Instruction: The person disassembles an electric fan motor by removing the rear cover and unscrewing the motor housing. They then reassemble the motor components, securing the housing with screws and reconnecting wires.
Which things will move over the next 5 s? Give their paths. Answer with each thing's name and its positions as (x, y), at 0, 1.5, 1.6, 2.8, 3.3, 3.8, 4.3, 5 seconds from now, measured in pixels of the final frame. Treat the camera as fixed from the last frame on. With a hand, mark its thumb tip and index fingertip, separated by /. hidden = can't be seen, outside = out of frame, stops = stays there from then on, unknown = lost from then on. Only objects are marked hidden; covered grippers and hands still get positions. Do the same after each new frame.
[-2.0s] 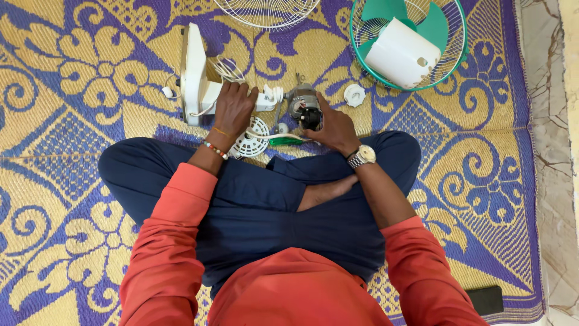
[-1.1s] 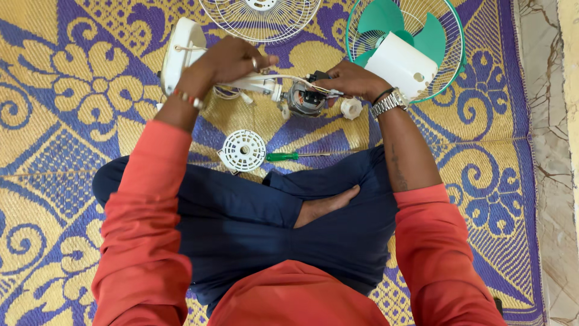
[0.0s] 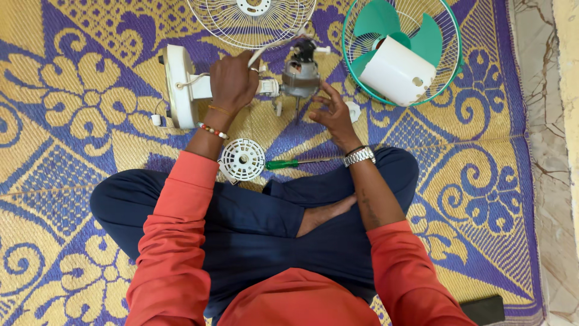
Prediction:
white fan stand with exposed motor: (244, 86) (238, 86) (238, 88) (229, 89) (231, 95) stops
left hand: (250, 65)/(251, 64) (243, 56)/(240, 57) (245, 65)/(238, 64) (282, 115)/(280, 99) (273, 120)/(270, 111) (268, 112)/(267, 109) (275, 117)/(281, 115) (287, 109)/(294, 112)
right hand: (310, 114)/(323, 81) (291, 116)/(305, 80) (292, 116)/(308, 75) (294, 118)/(298, 96) (292, 112)/(295, 83) (292, 115)/(297, 83) (292, 116)/(295, 85) (300, 117)/(302, 99)

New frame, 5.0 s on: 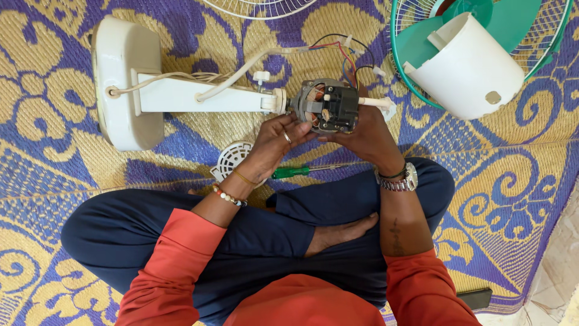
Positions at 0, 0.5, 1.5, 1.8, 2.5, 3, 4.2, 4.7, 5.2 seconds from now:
white fan stand with exposed motor: (224, 99) (224, 98) (228, 89) (230, 87) (229, 82) (230, 81) (232, 83) stops
green-handled screwdriver: (310, 169) (310, 169) (409, 175) (412, 167) (406, 149) (413, 137) (400, 175) stops
left hand: (305, 124)/(313, 118) (304, 126)/(312, 119) (309, 121)/(319, 114) (311, 121)/(321, 115) (312, 121)/(323, 111) (314, 120)/(325, 113) stops
right hand: (323, 137)/(328, 109) (297, 177)/(297, 166) (426, 180)/(454, 177) (416, 164)/(471, 170) (409, 144)/(468, 151) (425, 126)/(487, 131) (412, 167)/(439, 154) (408, 165)/(431, 158) (406, 166)/(430, 165)

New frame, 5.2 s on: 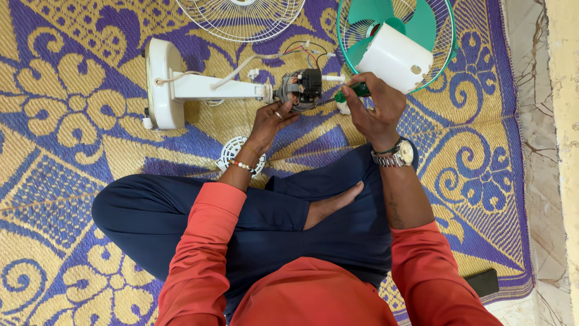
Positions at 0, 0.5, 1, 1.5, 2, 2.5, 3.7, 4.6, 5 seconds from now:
white fan stand with exposed motor: (228, 89) (226, 84) (227, 86) (228, 100) (228, 98) (228, 104) stops
green-handled screwdriver: (342, 96) (343, 97) (338, 89) (340, 83) (342, 86) (341, 87) (339, 87) (355, 90) (335, 98)
right hand: (344, 84)/(357, 78) (388, 62)/(369, 90) (369, 56)/(364, 92) (369, 53)/(365, 90) (370, 58)/(370, 94) (368, 58)/(369, 92) (362, 61)/(368, 93) (389, 66)/(379, 94) (309, 106)/(322, 85)

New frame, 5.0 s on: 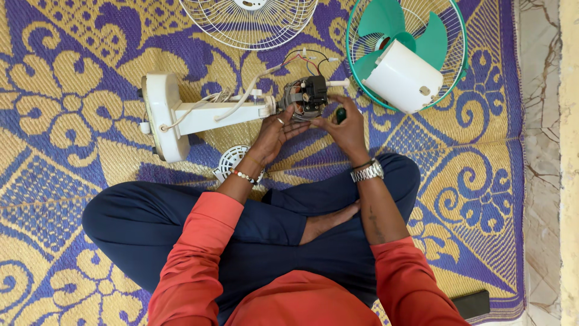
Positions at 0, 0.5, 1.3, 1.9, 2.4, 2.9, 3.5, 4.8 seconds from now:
white fan stand with exposed motor: (231, 113) (233, 112) (231, 106) stops
green-handled screwdriver: (340, 116) (329, 104) (328, 107) (327, 111) (327, 112) (326, 112) (327, 114) (327, 117)
left hand: (290, 106)/(303, 112) (291, 104)/(303, 112) (245, 109)/(240, 94) (244, 99)/(240, 96) (268, 113)/(264, 106) (270, 118)/(263, 108) (255, 105)/(252, 92) (278, 120)/(270, 110)
right hand: (313, 122)/(328, 101) (305, 119)/(314, 86) (302, 120)/(312, 90) (301, 122)/(311, 95) (302, 122)/(311, 94) (301, 122)/(311, 95) (301, 124)/(311, 96) (301, 128)/(311, 102)

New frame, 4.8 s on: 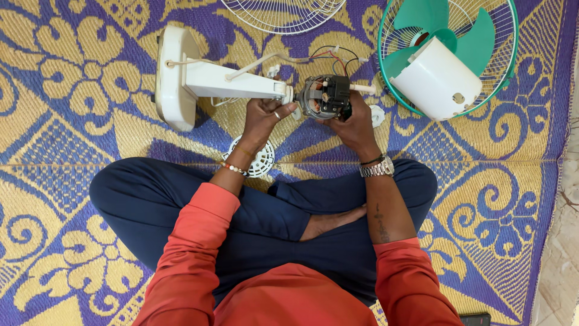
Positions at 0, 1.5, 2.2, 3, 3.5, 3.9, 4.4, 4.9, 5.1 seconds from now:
white fan stand with exposed motor: (246, 84) (246, 91) (239, 93) (239, 95) stops
green-handled screwdriver: (346, 111) (344, 112) (368, 125) (386, 95) (386, 90) (383, 91) (376, 87) (369, 89) (367, 94)
left hand: (292, 107)/(285, 94) (309, 117)/(298, 82) (305, 117)/(295, 92) stops
right hand: (315, 120)/(331, 92) (315, 120)/(332, 89) (372, 114)/(369, 118) (440, 87)/(423, 79) (433, 90)/(425, 83) (428, 89)/(420, 82) (413, 87)/(402, 83) (416, 73)/(395, 95) (413, 80)/(390, 108)

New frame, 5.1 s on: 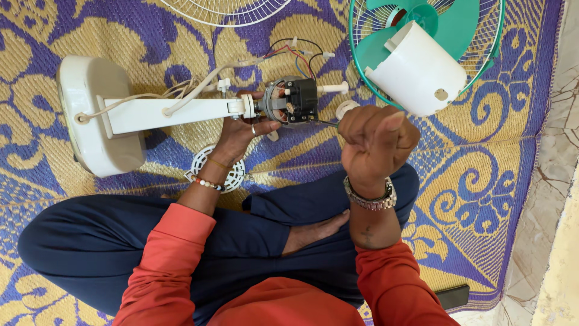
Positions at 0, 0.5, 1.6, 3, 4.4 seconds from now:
white fan stand with exposed motor: (190, 110) (193, 118) (195, 118) (199, 86) (199, 98)
green-handled screwdriver: (345, 128) (343, 128) (339, 133) (334, 152) (348, 150)
left hand: (275, 127)/(263, 97) (276, 128)/(263, 98) (276, 126)/(263, 94) (277, 125)/(271, 98) (270, 114)/(266, 96)
right hand: (398, 118)/(372, 141) (384, 112)/(374, 147) (368, 130)/(361, 161) (350, 163)/(355, 180) (388, 167)/(391, 178)

